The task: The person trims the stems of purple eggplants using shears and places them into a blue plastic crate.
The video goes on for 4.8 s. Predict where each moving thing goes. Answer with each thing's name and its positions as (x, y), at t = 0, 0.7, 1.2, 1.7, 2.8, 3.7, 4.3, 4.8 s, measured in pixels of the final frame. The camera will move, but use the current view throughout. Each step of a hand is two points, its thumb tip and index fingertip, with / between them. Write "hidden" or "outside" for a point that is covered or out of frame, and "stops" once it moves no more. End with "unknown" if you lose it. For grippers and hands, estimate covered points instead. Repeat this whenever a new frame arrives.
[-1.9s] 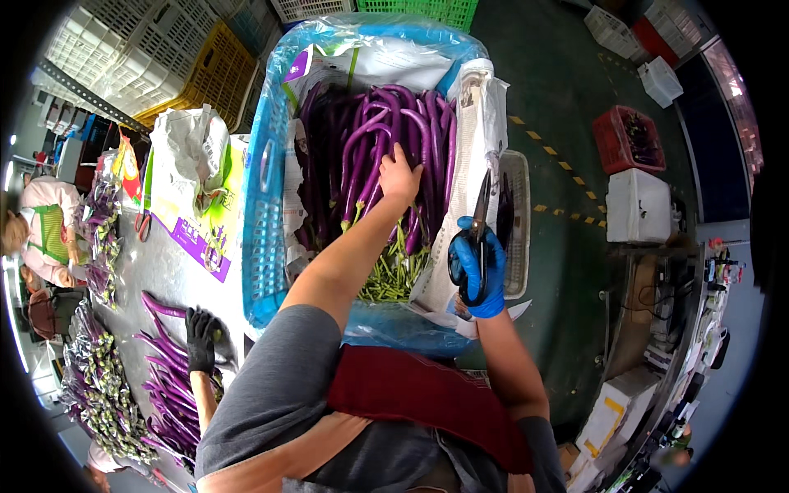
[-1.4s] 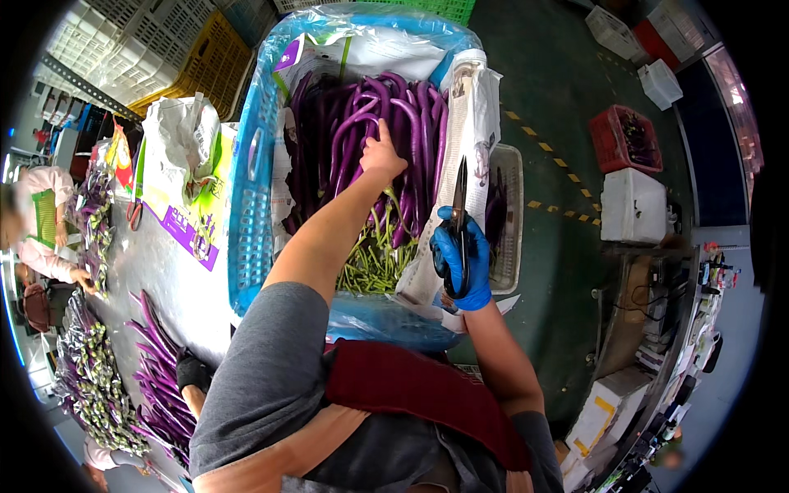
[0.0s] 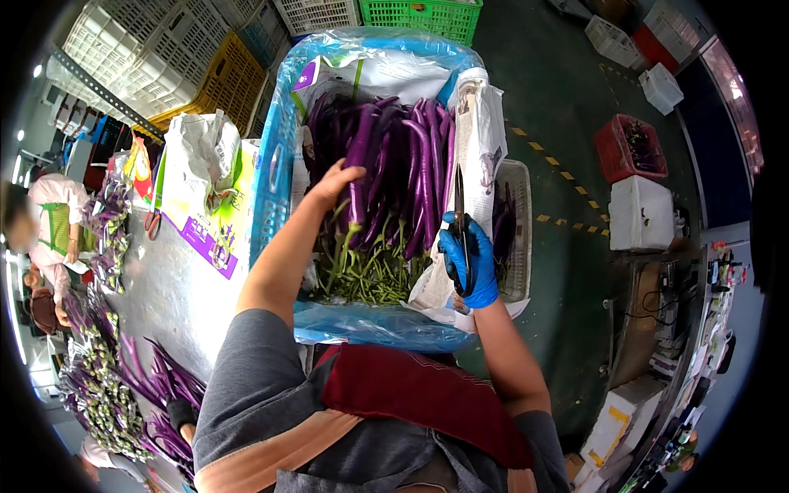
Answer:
black-handled shears: (460, 232) (397, 221) (418, 208) (410, 174) (403, 199) (415, 257) (424, 273) (408, 273)
bunch of purple eggplants: (359, 170) (346, 162) (338, 181) (361, 173) (285, 179) (277, 184) (287, 179) (289, 177)
left hand: (364, 171)/(365, 163) (338, 151)/(374, 156) (348, 181)/(356, 171) (366, 214)/(380, 183) (292, 168)/(326, 152) (275, 161)/(310, 147) (300, 164)/(317, 151) (308, 167)/(317, 150)
right hand: (465, 225)/(449, 217) (381, 230)/(388, 208) (401, 207)/(411, 187) (382, 176)/(401, 147) (388, 210)/(389, 187) (400, 267)/(407, 244) (409, 265)/(407, 273) (392, 286)/(396, 268)

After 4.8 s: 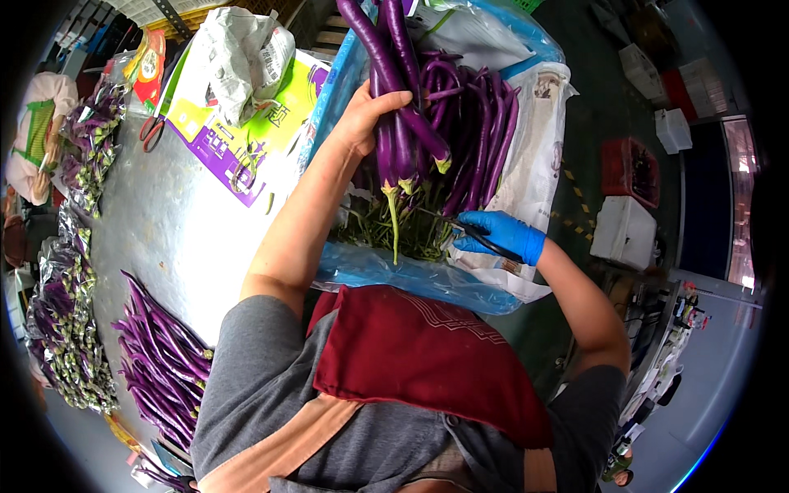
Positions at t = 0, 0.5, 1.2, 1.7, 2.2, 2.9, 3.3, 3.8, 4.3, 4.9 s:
black-handled shears: (471, 232) (483, 218) (543, 208) (537, 208) (536, 211) (527, 211) (526, 212) (528, 211) (526, 212) (528, 203)
bunch of purple eggplants: (394, 101) (350, 88) (163, 316) (167, 309) stops
left hand: (409, 97)/(413, 82) (368, 85)/(347, 63) (158, 300)/(131, 315) (417, 139)/(393, 131) (478, 176)/(456, 158) (480, 183)/(460, 169) (486, 181)/(472, 169) (493, 181)/(489, 172) (496, 177)/(496, 170) (469, 164)/(482, 166)
right hand: (456, 242)/(455, 224) (476, 218)/(473, 214) (533, 204)/(533, 189) (534, 207)/(525, 191) (522, 216)/(525, 195) (533, 209)/(516, 197) (537, 208)/(513, 197) (538, 207)/(515, 196) (532, 207)/(513, 196) (524, 196)/(520, 183)

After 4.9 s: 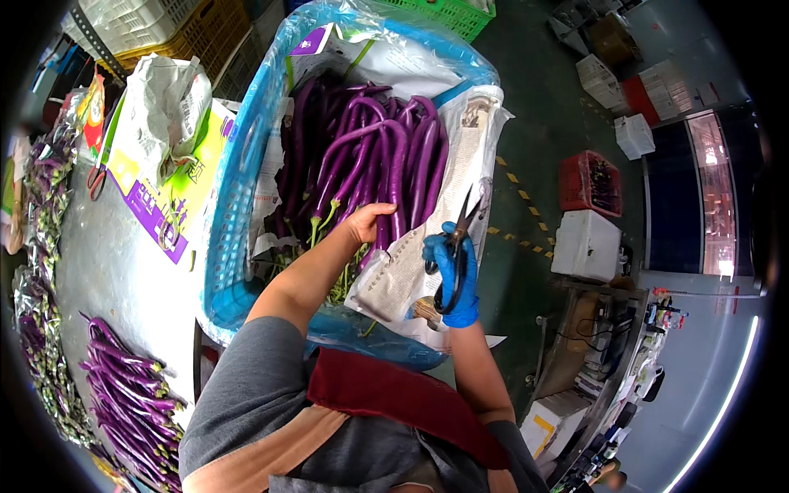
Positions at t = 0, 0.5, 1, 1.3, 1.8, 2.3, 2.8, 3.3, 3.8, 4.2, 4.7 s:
black-handled shears: (454, 250) (440, 217) (454, 205) (429, 182) (434, 141) (438, 103) (423, 110) (433, 109) (399, 299) (400, 297) (395, 269)
bunch of long purple eggplants: (392, 187) (383, 194) (374, 118) (281, 156) (453, 91) (443, 253) (488, 192) (284, 168) (274, 165) (279, 173) (293, 175)
left hand: (394, 207)/(411, 207) (388, 204)/(400, 204) (378, 237)/(397, 160) (299, 213)/(344, 144) (375, 234)/(377, 147) (400, 241)/(453, 207) (401, 239)/(406, 148) (290, 162)/(357, 138) (261, 151)/(343, 126) (271, 157)/(345, 131) (287, 165)/(353, 141)
right hand: (447, 243)/(445, 228) (423, 215)/(433, 199) (409, 209)/(446, 172) (377, 193)/(411, 141) (416, 111)/(396, 82) (436, 113)/(413, 89) (474, 134)/(445, 113) (388, 111)/(425, 77) (401, 285)/(381, 284) (401, 280)/(383, 295) (402, 275)/(412, 261)

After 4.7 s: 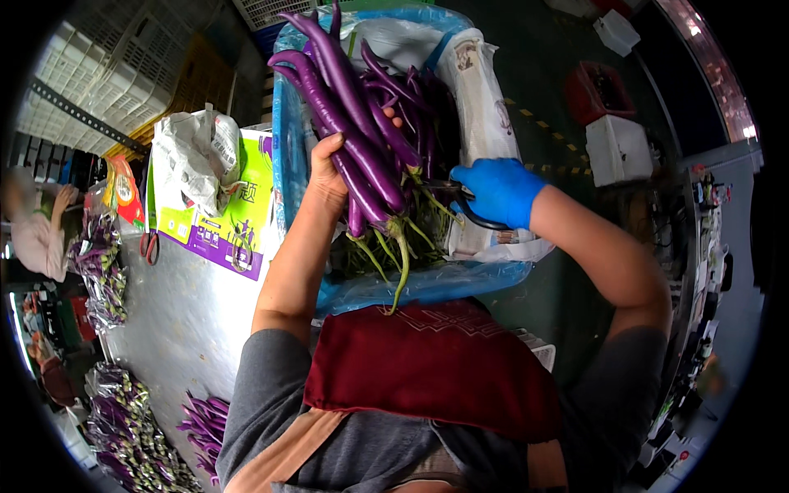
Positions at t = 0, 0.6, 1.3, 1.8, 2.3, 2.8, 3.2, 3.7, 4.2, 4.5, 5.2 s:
black-handled shears: (456, 195) (450, 213) (456, 213) (498, 205) (443, 216) (432, 220) (427, 233) (487, 183) (496, 170) (498, 173) (484, 180)
bunch of long purple eggplants: (351, 129) (343, 120) (349, 136) (354, 137) (342, 141) (354, 143) (356, 135) (168, 217) (219, 392) (232, 323) (232, 323)
handful of dark purple eggplants: hidden hidden hidden hidden hidden hidden hidden (337, 149) (337, 149) (337, 149) (320, 137)
left hand: (339, 134)/(381, 106) (303, 133)/(346, 96) (339, 119)/(372, 106) (346, 121)/(370, 110) (324, 118)/(359, 103) (351, 122)/(369, 108) (365, 125)/(365, 111) (161, 219)/(176, 197) (227, 390)/(209, 404) (175, 321)/(167, 318) (334, 163)/(309, 158)
right hand: (464, 196)/(467, 184) (436, 230)/(434, 219) (455, 219)/(441, 202) (491, 220)/(475, 207) (448, 221)/(438, 211) (431, 221)/(431, 213) (430, 232)/(420, 217) (474, 185)/(470, 174) (482, 169)/(480, 157) (484, 174)/(482, 159) (473, 186)/(471, 166)

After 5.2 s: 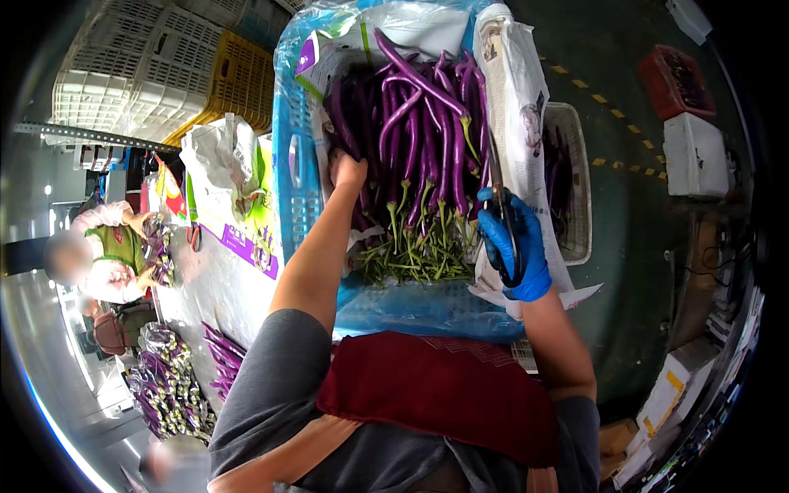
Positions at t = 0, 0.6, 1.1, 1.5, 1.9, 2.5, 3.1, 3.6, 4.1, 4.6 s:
black-handled shears: (501, 212) (499, 218) (493, 212) (499, 215) (504, 210) (506, 208) (502, 210) (504, 209) (503, 209) (519, 202)
handful of dark purple eggplants: (350, 133) (356, 137) (372, 152) (437, 122) (462, 130) (462, 130) (462, 130) (462, 130) (462, 130) hidden
bunch of curved purple eggplants: hidden hidden hidden hidden (376, 138) (372, 132) (401, 124) (393, 101) (377, 93) (457, 130)
left hand: (365, 161)/(340, 154) (373, 142)/(347, 149) (380, 144)/(369, 139) (439, 150)/(407, 118) (369, 245)/(372, 219) (377, 140)/(361, 137) (423, 136)/(402, 127) (405, 99)/(399, 95) (393, 98)/(384, 88) (486, 155)/(472, 138)
right hand: (483, 219)/(487, 191) (480, 221)/(482, 196) (476, 223)/(476, 195) (484, 222)/(485, 198) (488, 214)/(488, 197) (489, 216)/(490, 195) (484, 217)/(488, 195) (484, 217)/(486, 195) (485, 220)/(489, 195) (499, 210)/(504, 185)

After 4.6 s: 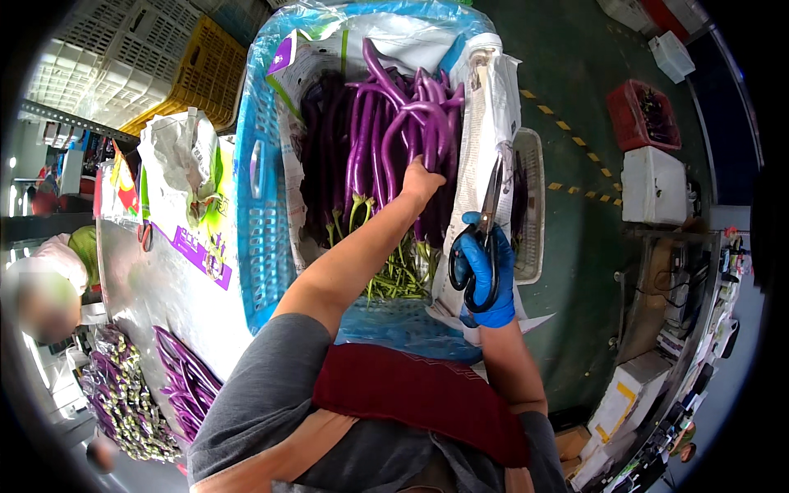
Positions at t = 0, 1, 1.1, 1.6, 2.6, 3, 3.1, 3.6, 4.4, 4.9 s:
black-handled shears: (483, 234) (480, 234) (479, 234) (482, 235) (399, 188) (336, 197) (331, 203) (388, 275) (431, 261) (417, 263)
bunch of curved purple eggplants: (425, 154) (432, 164) (429, 165) (422, 177) (265, 202) (205, 224) (197, 224) (193, 215) (196, 221) (198, 226)
left hand: (448, 178)/(435, 158) (466, 182)/(466, 175) (459, 184)/(454, 177) (435, 187)/(449, 186) (315, 141)/(355, 119) (272, 161)/(308, 136) (268, 165)/(303, 137) (242, 150)/(274, 120) (244, 159)/(276, 126) (248, 171)/(278, 129)
right hand: (462, 241)/(470, 216) (464, 236)/(464, 218) (466, 234)/(465, 217) (466, 235)/(467, 216) (367, 201)/(376, 171) (307, 215)/(318, 184) (303, 216)/(312, 187) (370, 296)/(377, 259) (419, 277)/(418, 269) (401, 287)/(406, 260)

